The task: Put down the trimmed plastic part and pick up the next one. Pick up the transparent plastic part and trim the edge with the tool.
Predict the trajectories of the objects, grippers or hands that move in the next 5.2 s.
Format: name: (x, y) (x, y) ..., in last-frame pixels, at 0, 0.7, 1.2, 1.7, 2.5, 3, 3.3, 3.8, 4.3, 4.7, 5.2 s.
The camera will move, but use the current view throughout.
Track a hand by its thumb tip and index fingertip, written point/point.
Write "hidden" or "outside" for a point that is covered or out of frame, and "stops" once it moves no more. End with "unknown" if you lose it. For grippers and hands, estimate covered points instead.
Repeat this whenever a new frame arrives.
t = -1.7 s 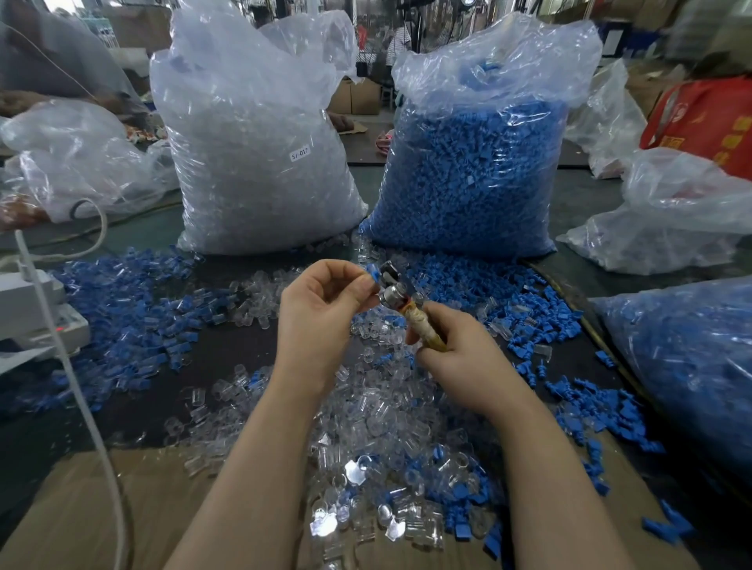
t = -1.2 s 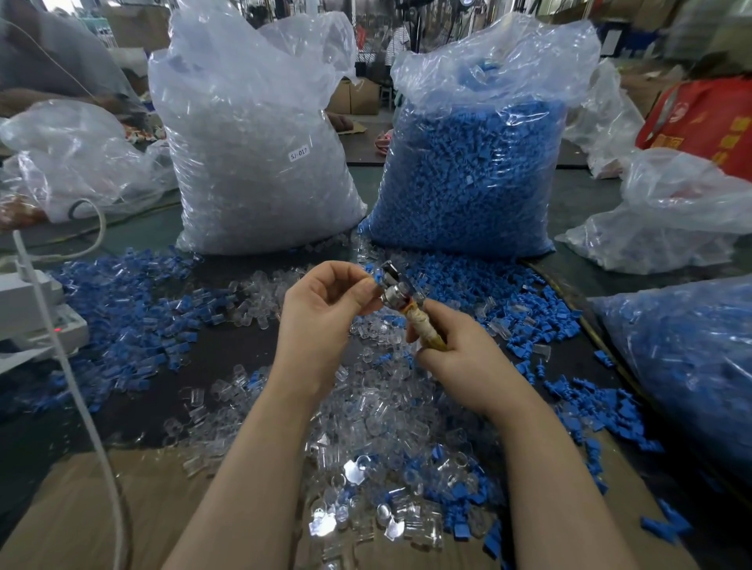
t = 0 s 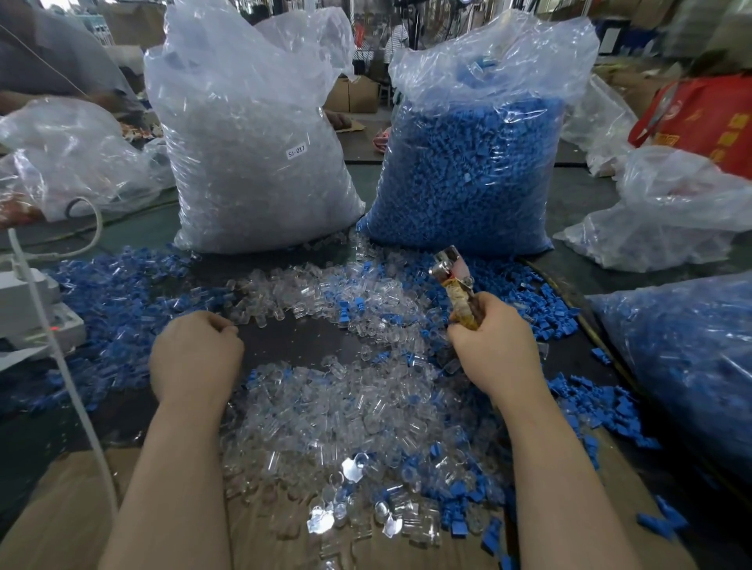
metal pliers with yellow taped handles: (457, 290) (453, 301) (421, 326) (434, 329) (435, 325) (421, 333) (428, 322) (438, 275) (434, 275) (434, 275) (429, 293)
small clear plastic part with blue insert: hidden hidden hidden (374, 328) (367, 317) (374, 319) (378, 317) (395, 299) (405, 300) (412, 300) (389, 278)
left hand: (225, 330)/(224, 328) (375, 336)/(380, 330) (362, 351)/(372, 346) (359, 324)/(375, 328) (355, 314)/(371, 315) (370, 319)/(375, 318) (375, 316)/(381, 318) (392, 300)/(390, 301) (399, 305)/(400, 302) (406, 307)/(411, 303) (386, 284)/(385, 283)
right hand: (452, 322)/(456, 325) (459, 330)/(468, 337) (430, 348)/(448, 348) (450, 346)/(459, 341) (444, 343)/(460, 353) (431, 354)/(446, 349) (430, 342)/(445, 345) (417, 304)/(424, 308) (413, 299)/(425, 309) (416, 301)/(420, 308) (415, 329)/(413, 321)

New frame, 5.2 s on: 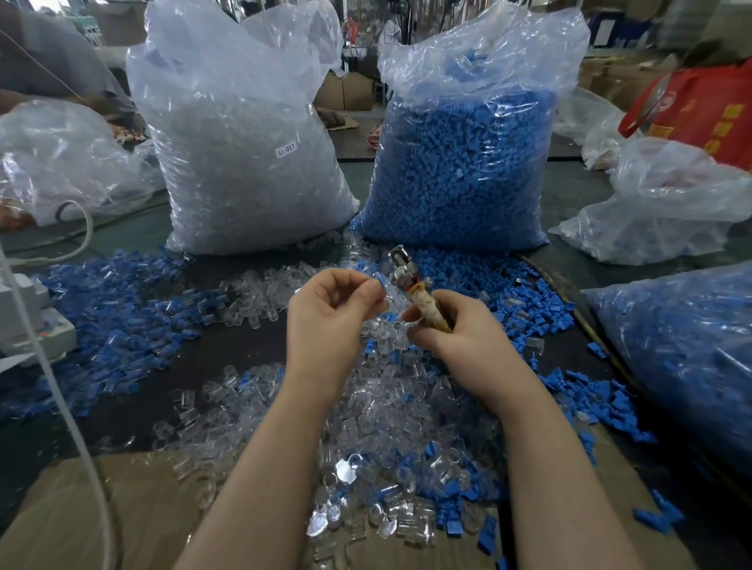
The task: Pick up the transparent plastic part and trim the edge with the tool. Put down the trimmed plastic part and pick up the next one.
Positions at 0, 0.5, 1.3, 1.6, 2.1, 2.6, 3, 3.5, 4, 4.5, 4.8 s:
metal pliers with yellow taped handles: (419, 294) (410, 305) (419, 297) (436, 288) (448, 288) (419, 312) (400, 310) (415, 304) (410, 317) (435, 298) (378, 319)
small clear plastic part with blue insert: (378, 280) (373, 272) (326, 285) (220, 342) hidden hidden hidden hidden hidden hidden hidden
small clear plastic part with blue insert: hidden hidden hidden hidden hidden hidden hidden hidden hidden (372, 332) (331, 303)
left hand: (376, 286)/(374, 285) (368, 280)/(368, 278) (322, 286)/(319, 280) (203, 338)/(209, 328) (217, 340)/(210, 326) (399, 294)/(398, 305) (385, 291)/(383, 305) (393, 349)/(398, 318) (383, 340)/(389, 322) (372, 332)/(365, 330) (334, 310)/(336, 291)
right hand: (406, 330)/(404, 322) (400, 344)/(398, 331) (416, 330)/(417, 326) (430, 319)/(437, 322) (442, 316)/(446, 319) (425, 325)/(427, 300) (427, 341)/(423, 301) (439, 332)/(442, 328) (426, 335)/(435, 335) (450, 327)/(463, 337) (379, 346)/(403, 346)

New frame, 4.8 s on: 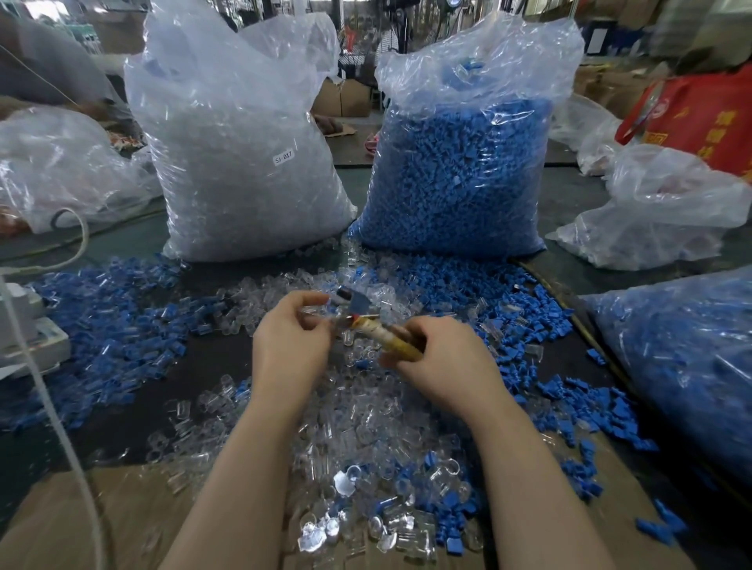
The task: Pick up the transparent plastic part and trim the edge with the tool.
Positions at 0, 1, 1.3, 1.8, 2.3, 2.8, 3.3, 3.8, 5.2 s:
metal pliers with yellow taped handles: (375, 327) (433, 273) (426, 269) (426, 266) (417, 265) (424, 272) (399, 305) (398, 310) (423, 301)
small clear plastic part with blue insert: (328, 310) (368, 302) (377, 303) (390, 297) (398, 297) (379, 290) (357, 279) (356, 282) (222, 353)
left hand: (330, 317)/(333, 299) (371, 311)/(363, 297) (376, 310)/(374, 302) (391, 306)/(387, 299) (395, 305)/(394, 295) (377, 294)/(373, 291) (354, 285)/(352, 279) (352, 284)/(349, 278) (202, 344)/(218, 334)
right hand: (376, 353)/(400, 353) (415, 312)/(418, 314) (404, 303)/(415, 319) (407, 296)/(416, 312) (401, 297)/(410, 311) (407, 321)/(407, 314) (403, 363)/(403, 343) (402, 363)/(399, 340) (425, 325)/(437, 323)

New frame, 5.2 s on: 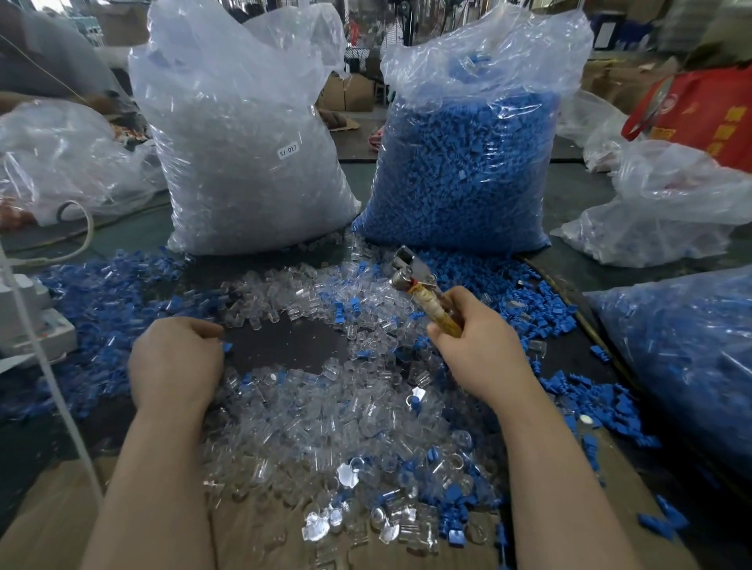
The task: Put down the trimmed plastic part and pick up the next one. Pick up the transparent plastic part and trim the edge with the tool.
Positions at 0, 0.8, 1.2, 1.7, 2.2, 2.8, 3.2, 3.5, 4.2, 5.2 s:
metal pliers with yellow taped handles: (425, 296) (452, 282) (409, 305) (424, 293) (426, 288) (433, 266) (445, 258) (456, 258) (443, 262) (436, 261)
small clear plastic part with blue insert: hidden hidden hidden hidden hidden hidden hidden hidden (387, 332) (397, 296)
left hand: (206, 337)/(221, 327) (239, 329)/(223, 313) (368, 334)/(375, 329) (397, 349)/(392, 329) (399, 341)/(391, 334) (401, 296)/(399, 293) (403, 302)/(401, 291) (381, 345)/(374, 335) (383, 337)/(392, 328) (395, 305)/(390, 301)
right hand: (427, 321)/(439, 318) (447, 306)/(459, 323) (412, 331)/(424, 331) (425, 321)/(434, 325) (420, 318)/(430, 326) (399, 308)/(406, 306) (401, 293)/(409, 299) (417, 290)/(425, 301) (413, 294)/(420, 309) (407, 292)/(419, 306)

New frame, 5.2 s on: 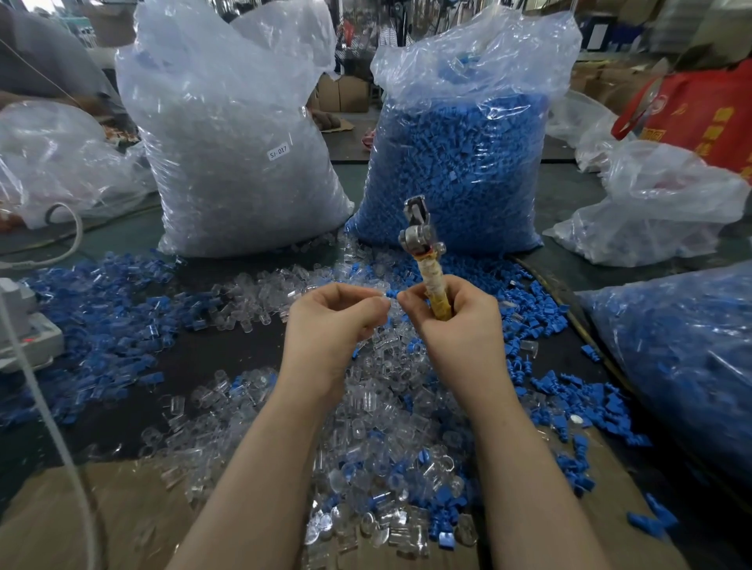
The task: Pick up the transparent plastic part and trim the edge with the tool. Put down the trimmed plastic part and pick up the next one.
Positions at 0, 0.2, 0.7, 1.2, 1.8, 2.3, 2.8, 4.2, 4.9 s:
metal pliers with yellow taped handles: (428, 261) (424, 261) (421, 261) (412, 263) (400, 298) (397, 300) (395, 305) (422, 289) (405, 296)
small clear plastic part with blue insert: (389, 296) (389, 294) (394, 293) (390, 291) (356, 268) (359, 269) (355, 271) hidden hidden
left hand: (387, 306)/(382, 301) (390, 305)/(384, 298) (392, 303)/(388, 297) (384, 289)/(380, 292) (357, 273)/(356, 274) (356, 275)/(357, 274) (350, 276)/(348, 272) (355, 342)/(355, 330) (360, 340)/(363, 342)
right hand: (399, 292)/(411, 306) (398, 291)/(411, 306) (400, 292)/(409, 305) (398, 296)/(396, 306) (396, 348)/(402, 333) (399, 352)/(399, 336) (406, 349)/(407, 343) (422, 312)/(434, 327) (402, 320)/(416, 335)

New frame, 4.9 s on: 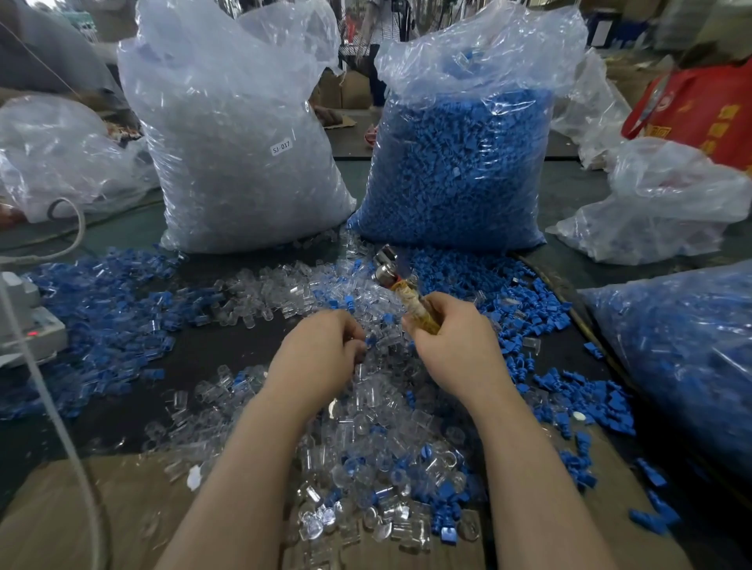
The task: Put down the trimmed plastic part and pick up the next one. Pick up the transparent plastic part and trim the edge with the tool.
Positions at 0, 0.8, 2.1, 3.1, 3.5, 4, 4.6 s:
metal pliers with yellow taped handles: (407, 293) (410, 277) (423, 267) (415, 267) (425, 281) (405, 302) (400, 303)
small clear plastic part with blue insert: hidden (375, 306) (386, 292) (395, 290) (378, 282) (364, 271) (364, 268)
left hand: (360, 336)/(364, 338) (374, 305)/(370, 307) (381, 298)/(383, 292) (391, 299)/(389, 290) (374, 288)/(372, 283) (361, 280)/(361, 275) (360, 279)/(360, 272)
right hand: (403, 316)/(417, 331) (393, 303)/(411, 315) (402, 291)/(419, 311) (400, 295)/(404, 305) (410, 314)/(415, 316) (398, 344)/(408, 331) (413, 346)/(403, 336)

